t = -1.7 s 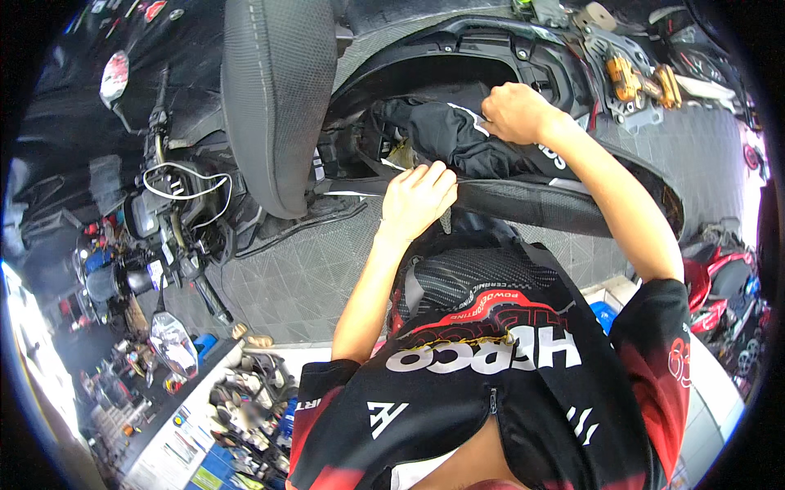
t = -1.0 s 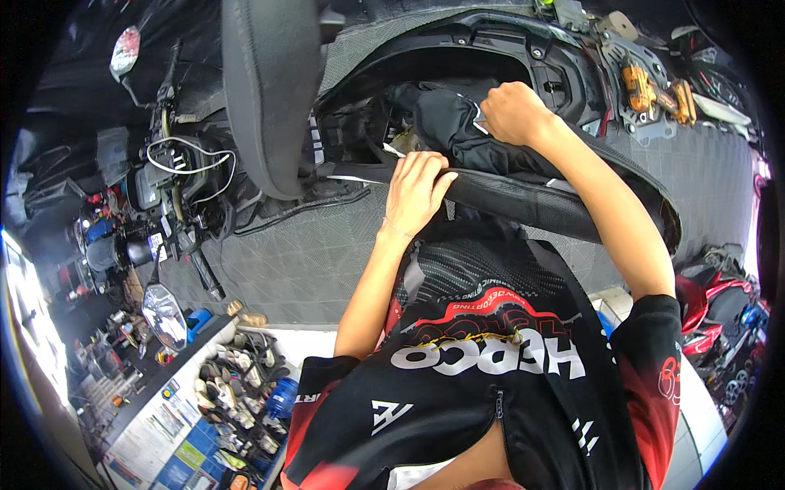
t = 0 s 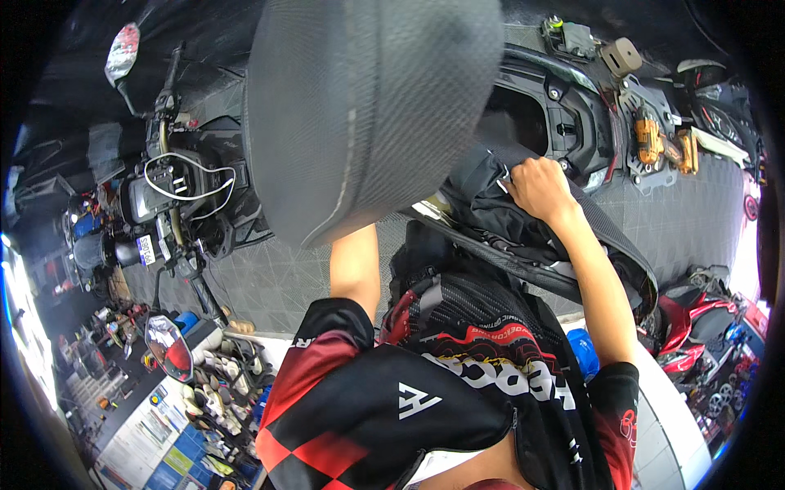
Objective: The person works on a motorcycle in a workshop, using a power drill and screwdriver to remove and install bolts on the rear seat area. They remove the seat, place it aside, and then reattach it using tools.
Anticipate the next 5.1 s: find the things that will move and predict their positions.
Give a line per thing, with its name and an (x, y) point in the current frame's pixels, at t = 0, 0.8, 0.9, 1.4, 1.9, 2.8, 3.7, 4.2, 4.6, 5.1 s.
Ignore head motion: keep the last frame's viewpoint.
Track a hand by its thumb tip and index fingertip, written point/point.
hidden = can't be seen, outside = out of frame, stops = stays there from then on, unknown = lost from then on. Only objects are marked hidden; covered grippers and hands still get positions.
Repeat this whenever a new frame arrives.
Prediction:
black storage liner filled with clothes: (521, 230) (520, 254) (529, 251) (531, 234) (518, 239) (498, 220) (488, 212) (499, 208) (517, 259) (407, 365)
left hand: (355, 132)/(366, 130) (398, 163)/(376, 145) (400, 158)/(378, 143) (413, 178)/(396, 171) (417, 186)/(403, 179) (338, 150)/(346, 156) (347, 184)/(361, 189) (439, 247)/(438, 258) (490, 297)/(494, 303) (412, 374)/(429, 386)
right hand: (507, 185)/(524, 184) (500, 172)/(509, 161) (507, 164)/(516, 154) (545, 130)/(544, 114) (478, 143)/(471, 119) (452, 183)/(439, 158) (488, 150)/(488, 124) (524, 141)/(534, 130) (572, 223)/(592, 212) (433, 372)/(448, 362)

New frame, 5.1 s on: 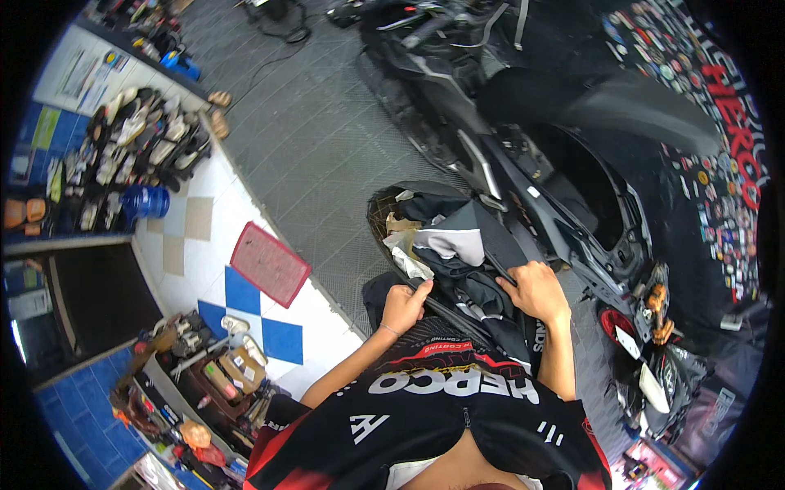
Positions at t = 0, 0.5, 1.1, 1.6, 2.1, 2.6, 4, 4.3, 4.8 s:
black storage liner filled with clothes: (456, 263) (345, 215) (203, 99) (180, 32) (173, 7) outside outside outside outside
left hand: (430, 282)/(421, 312) (312, 249)/(326, 250) (187, 160)/(194, 144) (173, 67)/(183, 55) (162, 37)/(170, 28) (162, 4)/outside outside outside outside
right hand: (500, 280)/(515, 284) (342, 198)/(354, 187) (216, 71)/(222, 66) (185, 18)/(197, 13) outside outside outside outside outside

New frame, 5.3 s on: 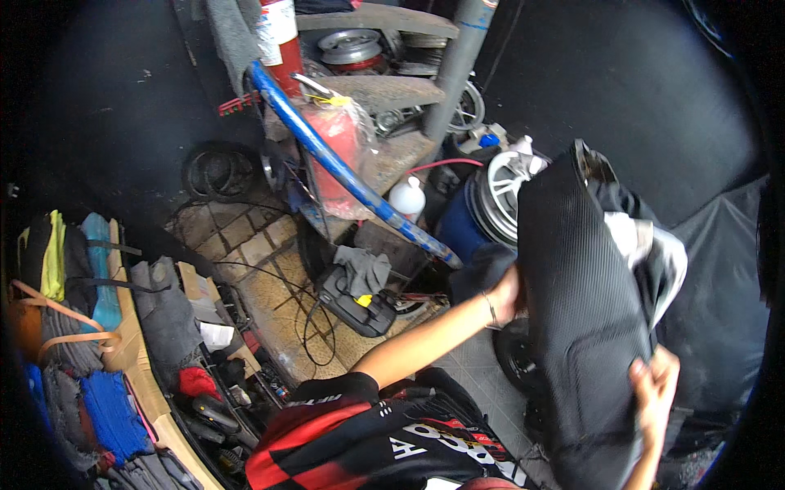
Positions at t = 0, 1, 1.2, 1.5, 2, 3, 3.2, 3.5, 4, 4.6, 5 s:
black storage liner filled with clothes: (589, 318) (392, 80) (396, 76) (409, 84) (425, 84) (425, 84) (425, 84) (425, 84) (425, 84) hidden hidden
left hand: (532, 258)/(550, 272) (403, 187)/(397, 204) (402, 184)/(396, 201) (399, 186)/(390, 203) (397, 190)/(387, 204) (392, 187)/(385, 203) (397, 179)/(383, 193) (396, 178)/(376, 181) outside outside outside
right hand: (637, 365)/(652, 348) (403, 66)/(415, 66) (397, 54)/(408, 54) (396, 72)/(410, 59) (387, 157)/(390, 147) (437, 149)/(430, 152) (497, 217)/(477, 218) (490, 385)/(483, 380) (449, 472)/(449, 469) outside outside

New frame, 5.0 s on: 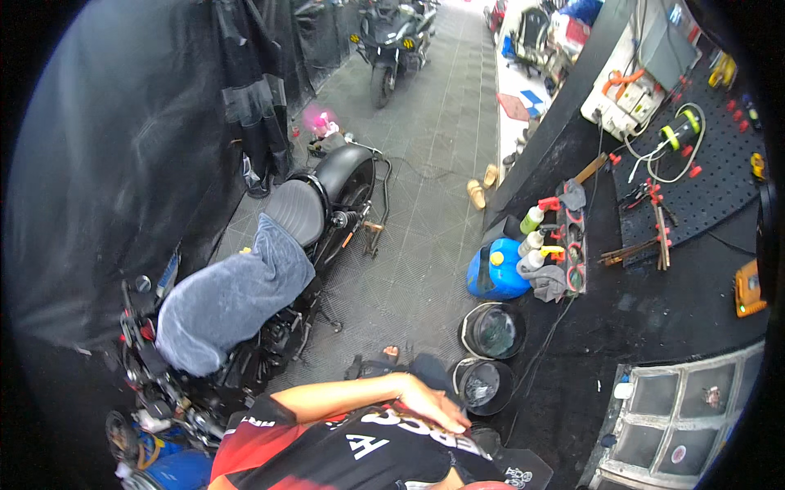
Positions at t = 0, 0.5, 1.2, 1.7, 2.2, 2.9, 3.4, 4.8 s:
left hand: (458, 431)/(469, 428) (440, 199)/(426, 199) (414, 99)/(401, 101) (425, 90)/(419, 95) (438, 60)/(429, 65) (449, 52)/(451, 57) (440, 12)/(441, 15) outside
right hand: (453, 398)/(450, 401) (489, 266)/(487, 272) (502, 139)/(506, 152) (486, 93)/(485, 104) (522, 52)/(526, 56) (479, 39)/(481, 45) outside outside

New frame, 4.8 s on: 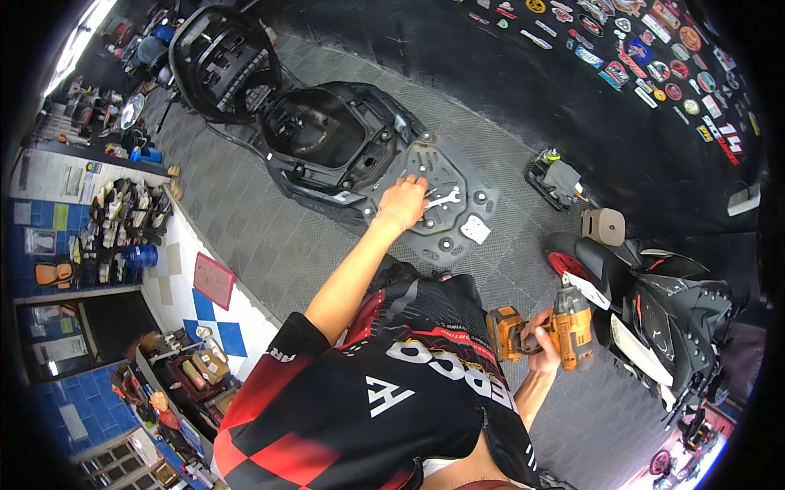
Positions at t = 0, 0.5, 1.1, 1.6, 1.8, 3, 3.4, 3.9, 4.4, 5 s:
orange cordless impact driver: (554, 331) (524, 335) (523, 330) (603, 297) (626, 231) (391, 74) (366, 95) (355, 104) (348, 118) (349, 120)
small dark socket bit: hidden (431, 188) (524, 249) (589, 230) (600, 181) (389, 113) hidden hidden hidden hidden
left hand: (426, 201)/(423, 189) (426, 190)/(426, 187) (515, 235)/(529, 246) (609, 220)/(615, 224) (608, 174)/(613, 175) (383, 116)/(382, 98) (384, 129)/(368, 116) (379, 132)/(363, 123) (373, 140)/(360, 136) (375, 142)/(361, 139)
right hand: (535, 330)/(539, 318) (495, 330)/(513, 304) (497, 322)/(518, 311) (614, 288)/(592, 273) (601, 234)/(599, 219) (404, 76)/(396, 79) (368, 89)/(362, 104) (357, 93)/(350, 115) (350, 111)/(346, 126) (354, 114)/(353, 127)

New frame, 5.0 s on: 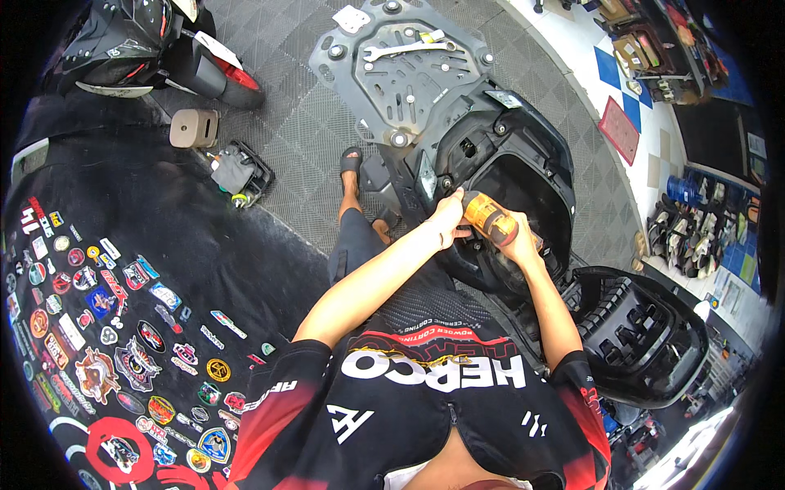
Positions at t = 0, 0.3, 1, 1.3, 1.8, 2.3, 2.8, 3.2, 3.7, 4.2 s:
orange cordless impact driver: (493, 220) (492, 215) (509, 228) (507, 230) (511, 225) (507, 221) (508, 226) (511, 227) (510, 238) (519, 281)
small dark socket bit: hidden (458, 192) hidden hidden hidden hidden hidden hidden hidden (503, 238)
left hand: (460, 188)/(475, 200) (456, 199)/(460, 202) (513, 232)/(508, 217) (511, 233)/(507, 217) (514, 230)/(509, 218) (510, 225)/(506, 212) (515, 220)/(511, 208) (518, 221)/(513, 211) (510, 206)/(497, 205) (455, 194)/(462, 186)
right hand: (484, 229)/(487, 213) (485, 228)/(489, 213) (496, 241)/(499, 227) (495, 240)/(498, 228) (493, 234)/(496, 224) (496, 229)/(498, 219) (488, 233)/(492, 216) (490, 234)/(494, 219) (491, 247)/(497, 234) (499, 282)/(505, 273)

